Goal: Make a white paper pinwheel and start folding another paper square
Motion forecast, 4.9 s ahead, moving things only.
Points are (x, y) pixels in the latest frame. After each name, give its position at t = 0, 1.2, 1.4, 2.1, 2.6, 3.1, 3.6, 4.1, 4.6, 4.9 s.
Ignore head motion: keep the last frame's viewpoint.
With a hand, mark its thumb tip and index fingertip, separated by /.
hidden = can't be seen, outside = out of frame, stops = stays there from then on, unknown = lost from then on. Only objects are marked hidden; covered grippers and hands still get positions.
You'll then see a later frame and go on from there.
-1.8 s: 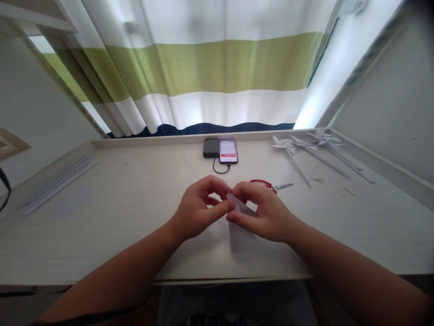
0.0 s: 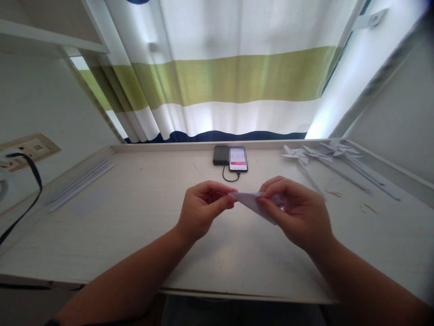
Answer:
folded white paper square: (256, 205) (256, 204) (256, 206) (255, 210) (260, 217) (256, 217) (253, 186) (258, 179) (258, 184) (264, 190)
left hand: (236, 200)/(233, 192) (235, 199)/(232, 195) (235, 198)/(231, 195) (228, 190)/(225, 188) (238, 201)/(241, 198) (241, 215)/(241, 214) (236, 195)/(236, 195) (243, 196)/(240, 196) (245, 199)/(244, 199) (246, 201)/(247, 198)
right hand: (261, 201)/(263, 201) (262, 204)/(264, 203) (262, 203)/(263, 202) (260, 200)/(255, 197) (258, 201)/(252, 198) (255, 203)/(248, 203) (289, 165)/(279, 169) (243, 193)/(248, 211) (261, 183)/(256, 200) (253, 190)/(253, 203)

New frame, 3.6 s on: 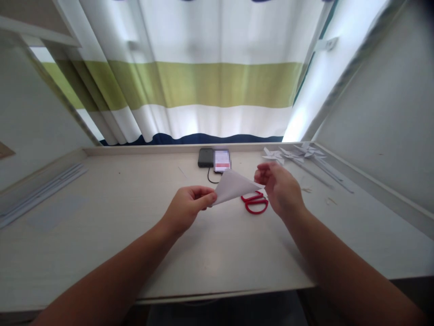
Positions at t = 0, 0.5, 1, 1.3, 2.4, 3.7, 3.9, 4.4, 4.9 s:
folded white paper square: (234, 187) (237, 180) (238, 184) (243, 189) (241, 195) (244, 196) (244, 195) (249, 190) (241, 196)
left hand: (218, 196)/(218, 196) (224, 196)/(222, 197) (226, 199)/(225, 199) (227, 201)/(229, 198) (226, 200)/(230, 200) (234, 234)/(231, 228) (235, 239)/(232, 228) (234, 228)/(237, 219) (234, 218)/(231, 224)
right hand: (265, 166)/(257, 169) (224, 193)/(229, 211) (241, 183)/(237, 199) (233, 190)/(234, 202) (228, 197)/(229, 197) (233, 195)/(236, 196) (233, 193)/(238, 196) (239, 188)/(244, 191) (229, 199)/(234, 200)

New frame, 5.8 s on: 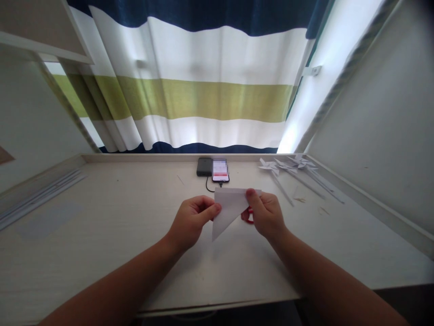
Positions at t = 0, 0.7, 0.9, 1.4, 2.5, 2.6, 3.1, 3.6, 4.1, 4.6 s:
folded white paper square: (230, 206) (223, 207) (223, 204) (222, 197) (218, 193) (218, 194) (214, 193) (206, 184) (221, 214) (224, 227)
left hand: (223, 206)/(218, 213) (214, 199)/(214, 205) (213, 198)/(212, 203) (212, 194)/(210, 199) (208, 191)/(207, 194) (207, 191)/(206, 195) (204, 192)/(202, 196) (201, 195)/(202, 197) (210, 202)/(207, 188) (222, 217)/(221, 216)
right hand: (248, 189)/(245, 215) (242, 193)/(237, 216) (226, 207)/(228, 229) (212, 221)/(215, 241) (210, 232)/(212, 236) (209, 232)/(212, 237) (209, 228)/(209, 235) (228, 204)/(227, 211) (241, 201)/(243, 207) (229, 225)/(227, 220)

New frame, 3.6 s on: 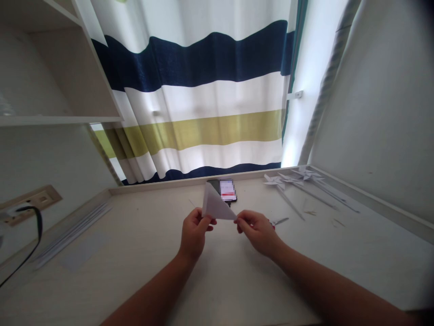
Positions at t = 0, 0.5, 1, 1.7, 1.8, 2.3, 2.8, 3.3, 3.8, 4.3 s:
folded white paper square: (215, 206) (231, 233) (232, 244) (236, 238) (236, 237) (236, 237) (235, 237) (234, 237) (235, 237) (237, 232)
left hand: (211, 216)/(212, 218) (219, 222)/(215, 209) (230, 234)/(229, 233) (223, 232)/(224, 231) (224, 233)/(225, 231) (222, 227)/(222, 227) (222, 224)/(222, 225) (222, 225)/(220, 230) (226, 229)/(223, 234) (233, 236)/(230, 237)
right hand: (236, 223)/(236, 230) (248, 218)/(250, 224) (237, 241)/(235, 237) (244, 239)/(242, 240) (244, 238)/(243, 240) (244, 239)/(242, 241) (243, 237)/(243, 239) (242, 237)/(244, 239) (243, 233)/(245, 235) (242, 224)/(245, 228)

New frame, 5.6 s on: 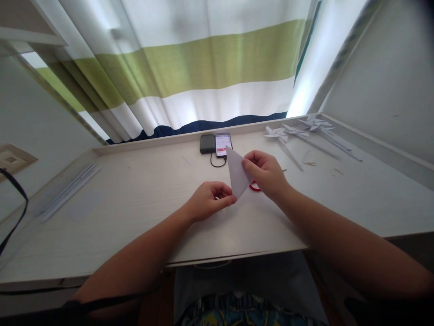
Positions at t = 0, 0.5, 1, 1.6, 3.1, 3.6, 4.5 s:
folded white paper square: (238, 174) (234, 173) (233, 176) (224, 177) (222, 186) (224, 179) (228, 201)
left hand: (237, 201)/(234, 200) (235, 195)/(232, 201) (234, 199)/(231, 199) (225, 182)/(223, 190) (200, 166)/(201, 166) (230, 196)/(231, 189) (221, 185)/(220, 174)
right hand: (242, 161)/(244, 166) (235, 167)/(235, 172) (238, 162)/(240, 173) (230, 177)/(235, 185) (228, 188)/(229, 192) (230, 181)/(230, 184) (227, 193)/(235, 196)

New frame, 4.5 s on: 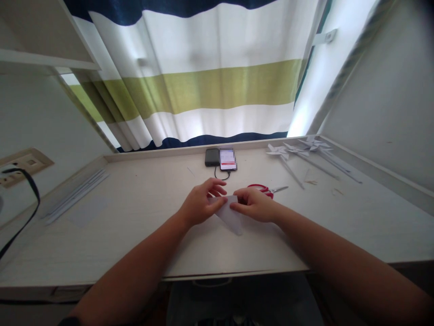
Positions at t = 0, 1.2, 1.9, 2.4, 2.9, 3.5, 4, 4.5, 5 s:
folded white paper square: (232, 214) (223, 199) (218, 188) (216, 187) (219, 189) (224, 194) stops
red-handled scissors: (267, 191) (282, 217) (265, 192) (260, 178) (268, 186) (270, 199) (272, 200) stops
left hand: (226, 198)/(225, 187) (216, 194)/(216, 186) (211, 183)/(217, 180) (220, 190)/(218, 182) (221, 189)/(224, 191) (226, 198)/(230, 194) stops
right hand: (231, 206)/(239, 210) (281, 215)/(292, 217) (265, 199)/(266, 195) (258, 192)/(255, 191) (267, 205)/(268, 203) (270, 217)/(280, 213) (272, 218)/(282, 215) (271, 218)/(285, 216) (272, 217)/(285, 217)

